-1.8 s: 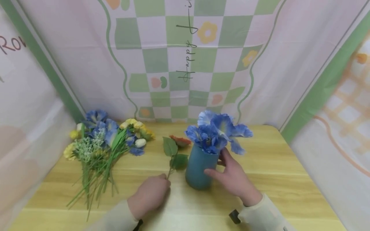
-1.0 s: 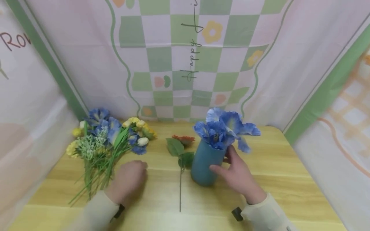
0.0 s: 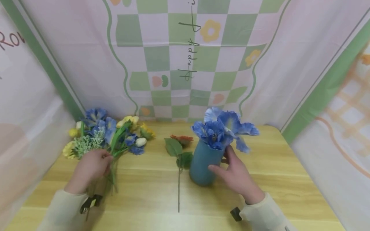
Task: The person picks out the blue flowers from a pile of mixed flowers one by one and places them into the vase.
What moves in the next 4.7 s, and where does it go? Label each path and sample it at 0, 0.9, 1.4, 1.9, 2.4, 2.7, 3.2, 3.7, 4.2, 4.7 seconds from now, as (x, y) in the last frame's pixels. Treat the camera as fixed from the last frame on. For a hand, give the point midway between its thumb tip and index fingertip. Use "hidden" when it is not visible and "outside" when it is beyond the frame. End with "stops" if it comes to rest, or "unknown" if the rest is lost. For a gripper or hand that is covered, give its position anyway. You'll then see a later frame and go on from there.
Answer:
yellow tulip: (116, 135) (119, 114) (125, 131) (125, 132) (123, 136) (114, 130) (132, 124) (191, 149) (189, 159) (188, 164)
yellow ruffled flower: (127, 124) (120, 105) (135, 129) stops
left hand: (119, 161) (118, 151) (117, 165) (114, 163) (117, 159) (110, 152) (139, 150) (186, 176) (188, 185) (156, 165)

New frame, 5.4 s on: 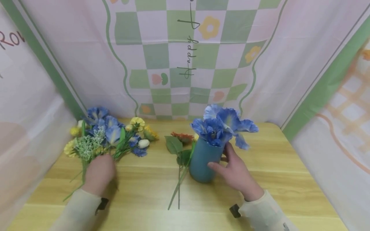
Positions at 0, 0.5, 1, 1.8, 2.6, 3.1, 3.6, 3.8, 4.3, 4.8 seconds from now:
yellow ruffled flower: (135, 128) (119, 114) (157, 116) (187, 165) (177, 174) stops
cream tulip: (124, 137) (124, 137) (124, 137) (124, 137) (124, 137) (124, 137) (124, 140) (125, 141) (125, 125) (167, 142)
left hand: (116, 166) (118, 152) (152, 156) (188, 177) (136, 158) (111, 165) (117, 166) (117, 168) (131, 157) (169, 168)

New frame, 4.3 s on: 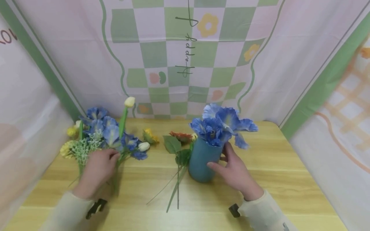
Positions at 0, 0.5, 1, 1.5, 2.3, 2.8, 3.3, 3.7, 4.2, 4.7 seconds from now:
cream tulip: (123, 125) (166, 142) (188, 150) stops
yellow sunflower: (150, 137) (150, 137) (150, 137) (150, 137) (150, 137) (143, 124) (138, 105) (167, 121) (187, 135) (185, 133)
left hand: (129, 157) (168, 168) (189, 174) (166, 176) unknown

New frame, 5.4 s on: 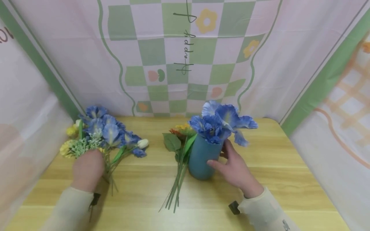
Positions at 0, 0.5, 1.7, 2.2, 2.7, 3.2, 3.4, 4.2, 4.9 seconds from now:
blue iris: (111, 132) (111, 132) (125, 117) (232, 179) (271, 168) (323, 153) (261, 141) (239, 135) (243, 125)
left hand: (106, 162) (103, 166) (143, 147) (203, 184) (212, 166) (209, 144) stops
right hand: (222, 147) (222, 147) (222, 167) unknown

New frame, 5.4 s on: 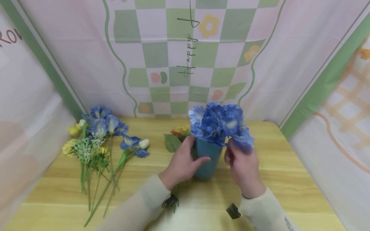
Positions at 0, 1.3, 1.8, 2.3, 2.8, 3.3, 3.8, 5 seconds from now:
white tulip: (124, 158) (124, 158) (118, 148) (112, 138) (111, 135) (97, 125) (152, 141) (177, 151)
left hand: (211, 145) (116, 180) (116, 178) (120, 158) (124, 153) (120, 149) (161, 161) (181, 175)
right hand: (237, 137) (224, 146) stops

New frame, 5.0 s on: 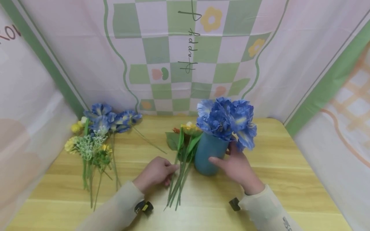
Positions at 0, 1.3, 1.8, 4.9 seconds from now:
blue iris: (128, 119) (128, 119) (130, 120) (264, 126)
left hand: (183, 172) (151, 138) (148, 133) (220, 138)

